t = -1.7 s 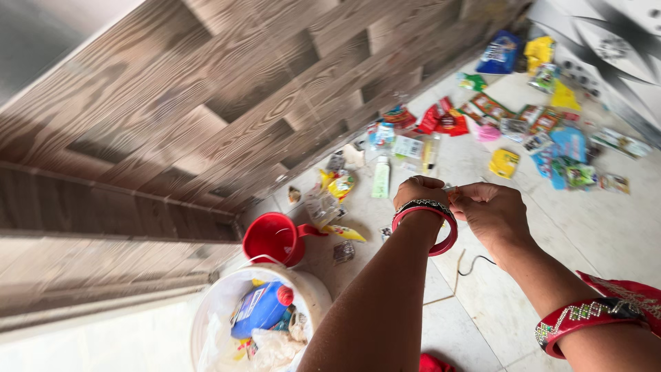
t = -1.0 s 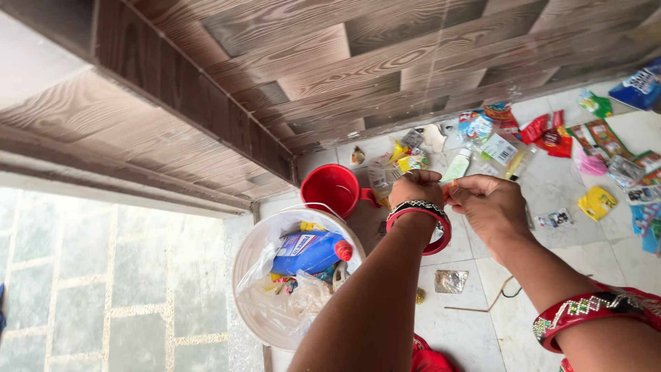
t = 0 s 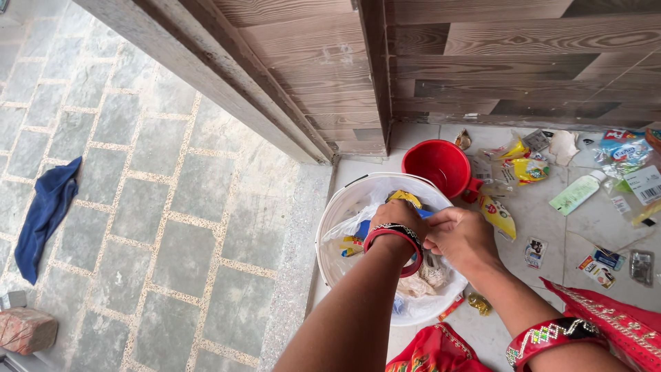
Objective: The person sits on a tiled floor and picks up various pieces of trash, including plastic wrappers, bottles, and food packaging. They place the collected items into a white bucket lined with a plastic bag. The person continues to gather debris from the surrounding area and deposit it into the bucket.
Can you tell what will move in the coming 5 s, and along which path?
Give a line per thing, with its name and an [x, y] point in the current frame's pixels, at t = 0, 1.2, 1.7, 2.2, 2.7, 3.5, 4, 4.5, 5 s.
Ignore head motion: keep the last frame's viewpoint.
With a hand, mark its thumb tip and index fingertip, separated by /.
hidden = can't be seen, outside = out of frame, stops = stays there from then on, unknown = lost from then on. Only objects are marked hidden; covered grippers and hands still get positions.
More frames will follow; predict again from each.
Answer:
left hand: [418, 222]/[407, 219] [397, 246]/[381, 238] [472, 211]/[466, 215] outside outside outside outside outside outside
right hand: [427, 233]/[426, 228] [415, 249]/[411, 245] [487, 228]/[480, 218] outside outside outside outside outside outside

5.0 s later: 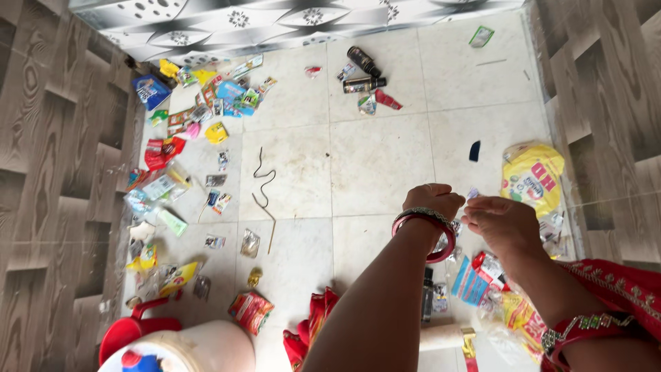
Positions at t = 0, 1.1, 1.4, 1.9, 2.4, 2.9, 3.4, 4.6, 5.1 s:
green sachet with red label: [422, 216] [422, 216] [422, 216] [404, 223] [412, 236] [396, 212] [330, 197] [77, 312] [89, 333]
left hand: [460, 200]/[448, 192] [408, 217]/[404, 211] [405, 219]/[396, 210] [401, 213]/[395, 203] [409, 216]/[405, 210] [393, 198]/[390, 196] [324, 177]/[323, 176] [72, 304]/[78, 294] [83, 333]/[89, 323]
right hand: [468, 212]/[467, 206] [425, 231]/[433, 226] [416, 227]/[429, 222] [405, 224]/[421, 229] [420, 221]/[423, 217] [401, 206]/[404, 202] [339, 190]/[341, 184] [77, 305]/[79, 297] [84, 330]/[85, 321]

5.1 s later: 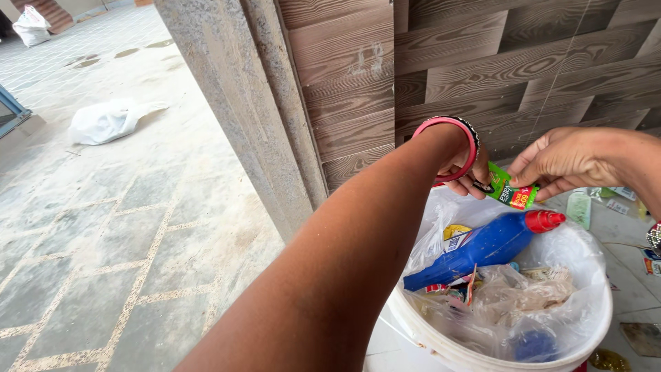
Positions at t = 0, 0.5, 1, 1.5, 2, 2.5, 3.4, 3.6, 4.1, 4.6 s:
green sachet with red label: [508, 189] [505, 219] [478, 233] hidden hidden hidden hidden hidden hidden hidden
left hand: [488, 183]/[492, 184] [493, 202]/[492, 199] [483, 198]/[485, 191] [486, 190]/[480, 181] [567, 209]/[548, 197] [628, 241]/[627, 240] outside outside outside outside
right hand: [514, 183]/[508, 181] [505, 213]/[503, 209] [515, 201]/[513, 200] [546, 207]/[541, 202] [615, 223]/[611, 218] outside outside outside outside unknown

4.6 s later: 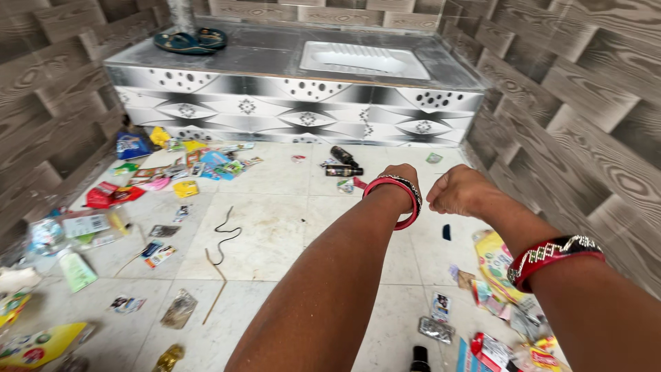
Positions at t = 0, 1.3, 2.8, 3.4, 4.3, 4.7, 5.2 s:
white sachet with dark print: [441, 306] [441, 306] hidden hidden [441, 241] [412, 212] [347, 161]
left hand: [409, 205]/[403, 195] [458, 274]/[447, 263] [460, 287]/[433, 278] [448, 288]/[434, 284] [421, 245]/[422, 244] [397, 213]/[394, 209] [340, 177]/[329, 171]
right hand: [432, 207]/[431, 204] [485, 278]/[480, 277] [447, 298]/[448, 293] [448, 287]/[448, 285] [445, 244]/[445, 242] [418, 215]/[417, 215] [361, 176]/[360, 181]

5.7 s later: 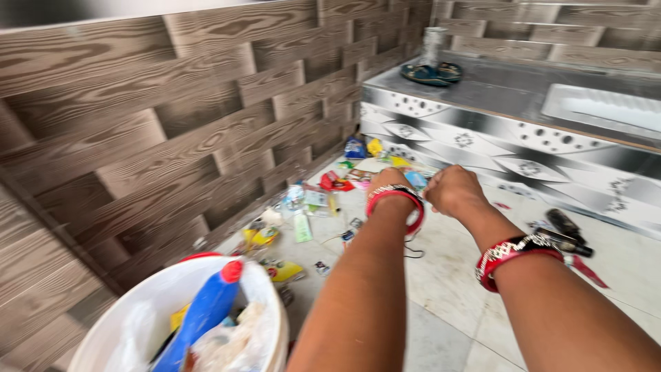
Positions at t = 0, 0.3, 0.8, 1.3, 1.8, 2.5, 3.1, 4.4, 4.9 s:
white sachet with dark print: [407, 207] [319, 170] [281, 200] [242, 229] [254, 239] hidden hidden hidden hidden
left hand: [408, 189]/[396, 180] [307, 170]/[297, 167] [229, 192]/[215, 188] [203, 210]/[190, 206] [202, 214]/[188, 209] [207, 211]/[194, 205] [236, 186]/[223, 179] [385, 188]/[373, 172] [477, 218]/[463, 193]
right hand: [426, 196]/[429, 201] [326, 167]/[326, 168] [244, 196]/[243, 194] [237, 222]/[236, 219] [252, 228]/[254, 217] [261, 227]/[242, 217] [263, 190]/[261, 188] [408, 189]/[407, 185] [497, 220]/[498, 218]

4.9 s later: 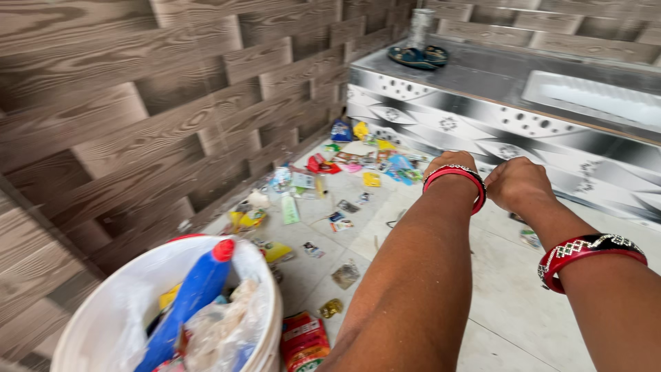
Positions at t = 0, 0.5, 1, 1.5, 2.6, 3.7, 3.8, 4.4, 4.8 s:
left hand: [468, 190]/[454, 167] [552, 226]/[543, 211] [622, 280]/[613, 268] outside/[657, 309] outside outside outside outside outside
right hand: [487, 192]/[488, 191] [580, 234]/[585, 229] outside outside outside outside outside outside outside

